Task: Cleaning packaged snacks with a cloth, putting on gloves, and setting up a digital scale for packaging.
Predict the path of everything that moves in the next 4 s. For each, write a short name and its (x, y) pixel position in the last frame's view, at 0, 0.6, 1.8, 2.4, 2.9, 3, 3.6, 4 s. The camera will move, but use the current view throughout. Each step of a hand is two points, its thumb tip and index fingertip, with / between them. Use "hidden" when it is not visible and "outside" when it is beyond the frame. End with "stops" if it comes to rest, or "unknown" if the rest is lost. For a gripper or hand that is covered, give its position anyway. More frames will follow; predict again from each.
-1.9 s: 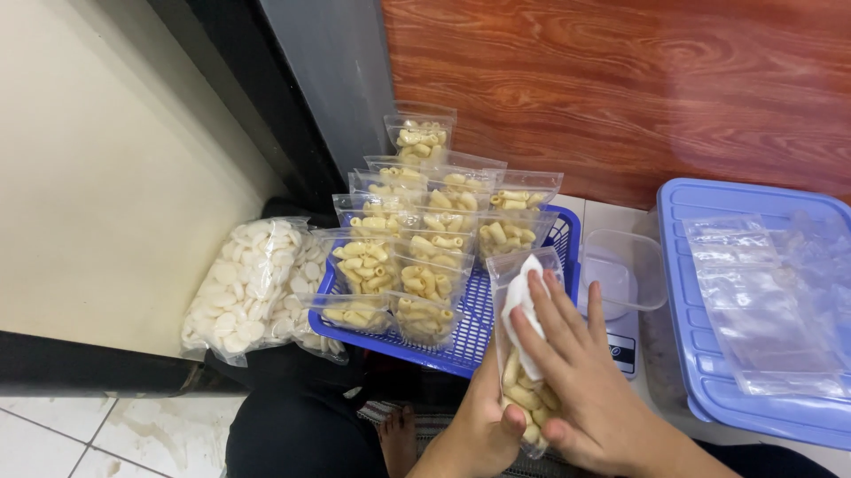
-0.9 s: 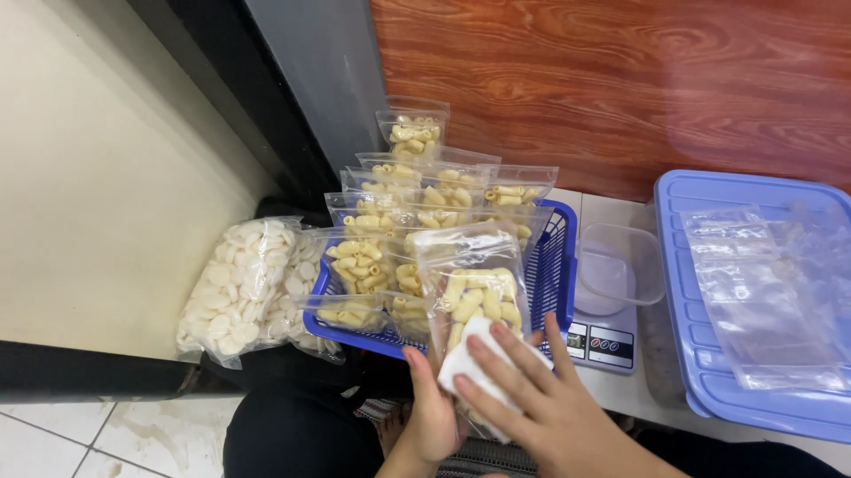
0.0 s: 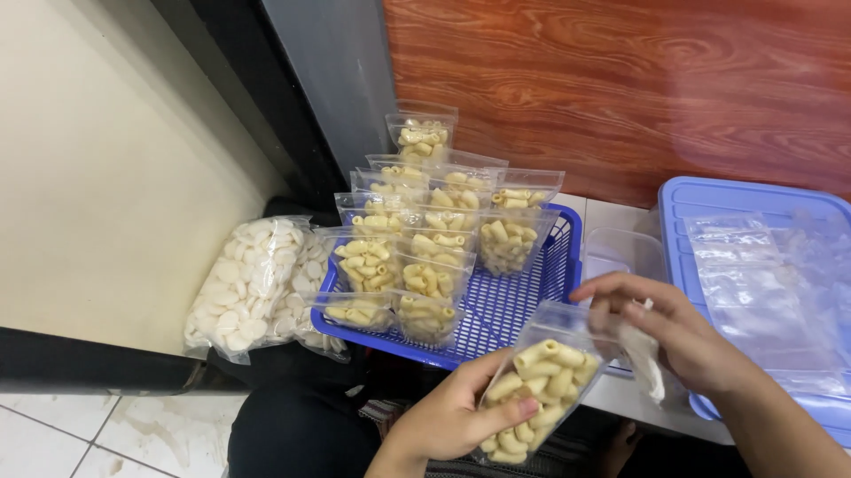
white wiping cloth: (640, 352) (656, 270) (579, 265) (499, 140) (468, 142) (475, 143) (655, 152) (690, 250)
clear pouch of macaroni snacks: (539, 385) (565, 271) (499, 262) stops
clear pouch of macaroni snacks: (423, 146) (423, 146) (423, 146) (423, 146) (419, 141) (423, 142) (492, 169) (553, 320)
left hand: (538, 403)/(554, 357) (543, 381)/(492, 289) (529, 412)/(540, 355) (380, 279)/(370, 250) (411, 299)/(410, 278) (416, 300)/(415, 279) (467, 306)/(406, 251) (557, 337)/(542, 284)
right hand: (625, 305)/(581, 311) (635, 236)/(627, 230) (545, 255)/(552, 221) (487, 139)/(483, 125) (451, 116)/(454, 125) (448, 113)/(452, 117) (598, 141)/(591, 124) (704, 214)/(661, 198)

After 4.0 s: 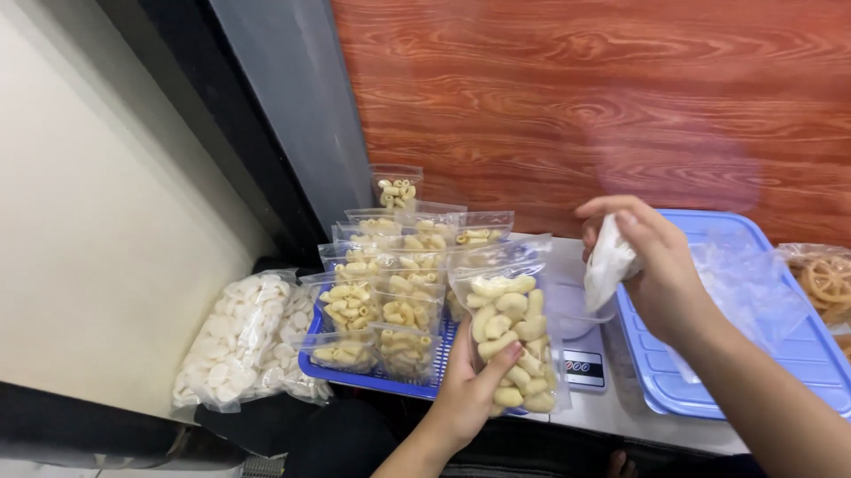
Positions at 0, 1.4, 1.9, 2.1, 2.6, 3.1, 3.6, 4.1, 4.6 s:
white wiping cloth: (609, 260) (499, 287) (483, 306) (465, 351) (483, 308) (476, 334) (474, 334) (491, 302) (460, 374)
clear pouch of macaroni snacks: (512, 332) (497, 341) (477, 324) (464, 312) (473, 332) (469, 326) (475, 322) (485, 339) (426, 303)
left hand: (518, 348)/(503, 306) (521, 364)/(508, 314) (435, 301)/(461, 277) (422, 297)/(477, 299) (434, 300)/(462, 276) (425, 297)/(469, 289) (441, 320)/(457, 288) (450, 321)/(470, 292) (384, 306)/(428, 276)
right hand: (611, 230)/(581, 222) (505, 348)/(484, 280) (486, 399)/(464, 308) (487, 454)/(444, 353) (488, 410)/(460, 321) (490, 433)/(451, 340) (481, 427)/(453, 336) (489, 384)/(474, 305) outside/(438, 386)

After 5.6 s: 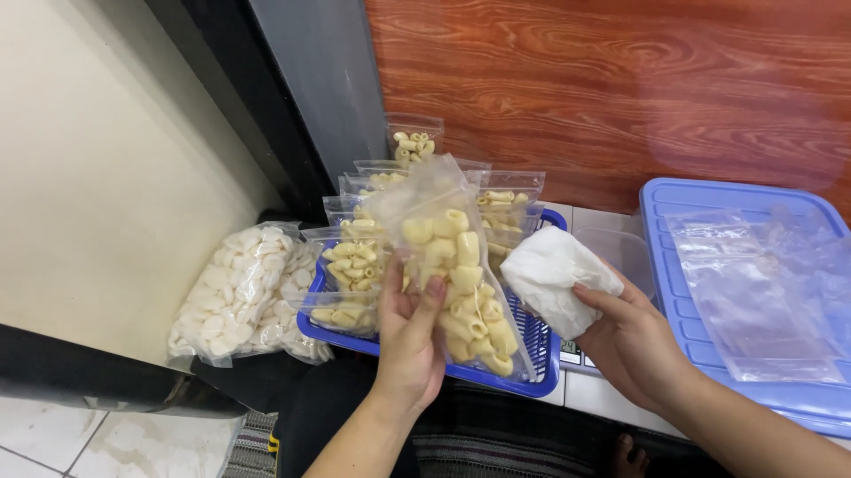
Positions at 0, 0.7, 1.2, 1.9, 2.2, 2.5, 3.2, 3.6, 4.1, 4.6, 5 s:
white wiping cloth: (556, 278) (549, 310) (467, 357) (493, 320) (506, 312) (517, 298) (472, 366) (538, 348) (724, 285) (729, 299) (729, 299)
clear pouch of macaroni snacks: (453, 276) (484, 328) (474, 301) (493, 324) (496, 333) (504, 363) (451, 300) (391, 292) (456, 308) (545, 375) (581, 221)
left hand: (438, 280)/(411, 247) (461, 312)/(517, 311) (427, 277)/(517, 291) (443, 286)/(528, 298) (498, 316)/(505, 263) (498, 321)/(507, 271) (410, 270)/(449, 243) (347, 270)/(390, 231) (456, 302)/(459, 272) (552, 346)/(554, 329) (555, 427)/(544, 417)
right hand: (578, 289)/(561, 246) (574, 341)/(542, 302) outside/(450, 359) (497, 434)/(469, 319) (502, 413)/(489, 295) (515, 410)/(492, 285) (469, 421)/(439, 362) (572, 369)/(523, 322) (751, 276)/(734, 245) (590, 332)/(584, 313) (644, 213)/(651, 215)

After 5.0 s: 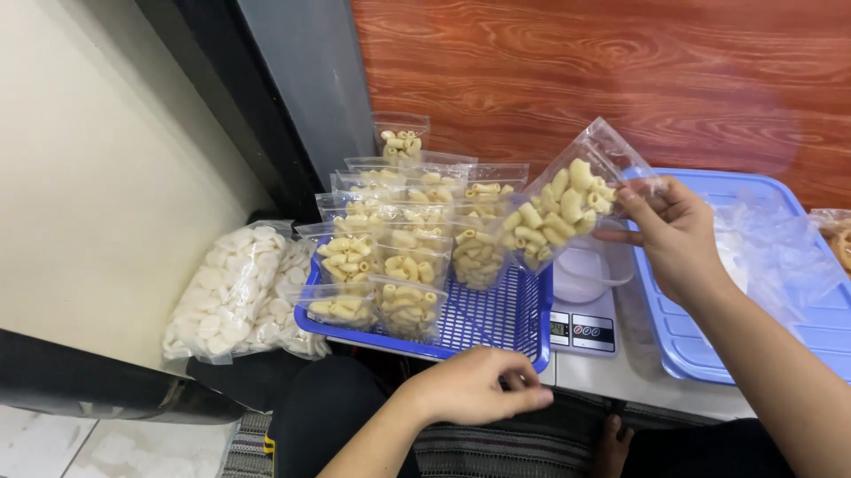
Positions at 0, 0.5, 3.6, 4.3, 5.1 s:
white wiping cloth: (731, 258) (731, 258) (731, 258) (731, 258) (661, 231)
clear pouch of macaroni snacks: (564, 204) (466, 250) (455, 269) stops
clear pouch of macaroni snacks: (402, 143) (402, 143) (503, 62) (506, 288) (495, 301)
left hand: (549, 396)/(537, 391) (539, 419)/(531, 394) (575, 420)/(580, 406) (507, 311)/(503, 270) (504, 311)/(481, 271)
right hand: (621, 197)/(628, 198) (506, 241)/(502, 235) (581, 27)/(592, 10) (686, 236)/(656, 225) (674, 225)/(687, 227)

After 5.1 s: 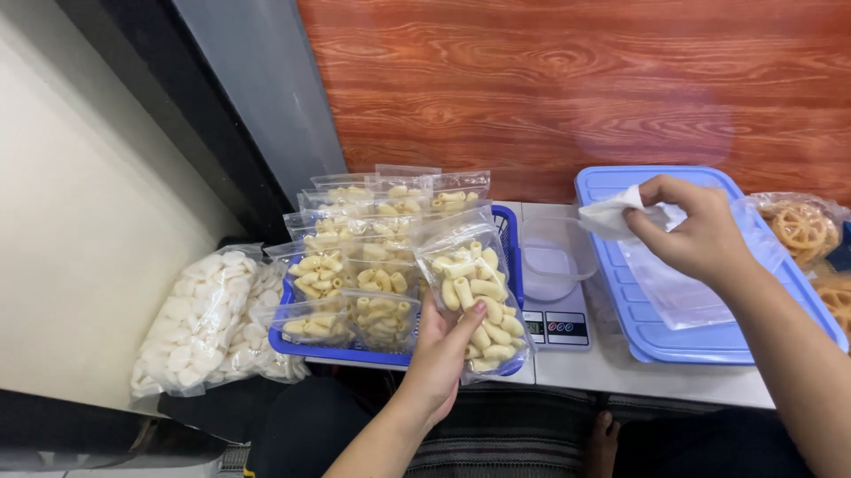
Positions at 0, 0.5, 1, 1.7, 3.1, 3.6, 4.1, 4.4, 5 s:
white wiping cloth: (617, 214) (492, 272) (434, 294) (434, 301) (433, 316) (426, 336) (502, 257) (447, 315) (461, 266)
clear pouch of macaroni snacks: (473, 297) (486, 299) (439, 272) (428, 265) (385, 276) (382, 266) (410, 266) (426, 254) (453, 290)
left hand: (482, 304)/(459, 270) (446, 279)/(496, 261) (391, 269)/(449, 245) (363, 279)/(429, 238) (332, 270)/(403, 229) (343, 264)/(398, 230) (386, 270)/(388, 241) (405, 265)/(374, 225) (428, 309)/(464, 270)
right hand: (633, 212)/(645, 212) (504, 260)/(491, 258) (442, 371)/(418, 277) (443, 393)/(412, 290) (447, 414)/(411, 305) (467, 352)/(405, 329) (514, 263)/(489, 241) (479, 389)/(441, 293) (466, 345)/(449, 250)

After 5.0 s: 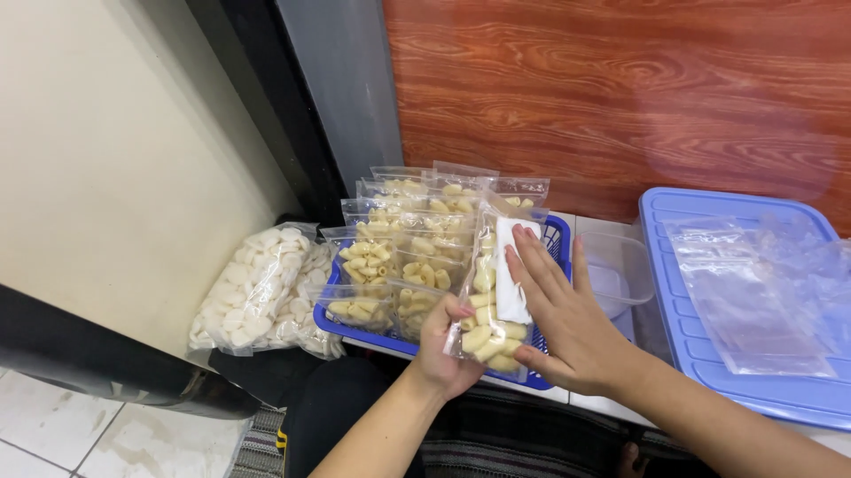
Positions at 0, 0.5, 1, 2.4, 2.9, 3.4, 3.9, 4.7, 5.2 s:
white wiping cloth: (516, 270) (509, 278) (477, 303) (715, 282) (722, 283) stops
clear pouch of macaroni snacks: (494, 256) (494, 256) (494, 256) (494, 256) (494, 256) (494, 256) (494, 256) (494, 256) (482, 223)
clear pouch of macaroni snacks: (500, 292) (484, 276) (483, 261) (504, 276) (567, 280) (496, 293) (488, 299) (488, 299) (480, 270)
blue plastic basket of snack pouches: (445, 288) (445, 288) (445, 288) (445, 288) (445, 288) (445, 288) (445, 288) (450, 289) (435, 263)
left hand: (472, 308)/(513, 274) (454, 277)/(497, 255) (440, 257)/(491, 232) (517, 327)/(494, 231) (582, 361)/(576, 283) (401, 259)/(405, 228) (365, 236)/(342, 210) (330, 204)/(367, 221) (300, 172)/(347, 196)
right hand: (510, 350)/(505, 252) (503, 404)/(490, 266) (489, 429)/(455, 292) (689, 295)/(701, 267) (611, 269)/(600, 262) (523, 275)/(509, 267) (508, 277)/(507, 245) (542, 348)/(541, 307) (553, 326)/(543, 295)

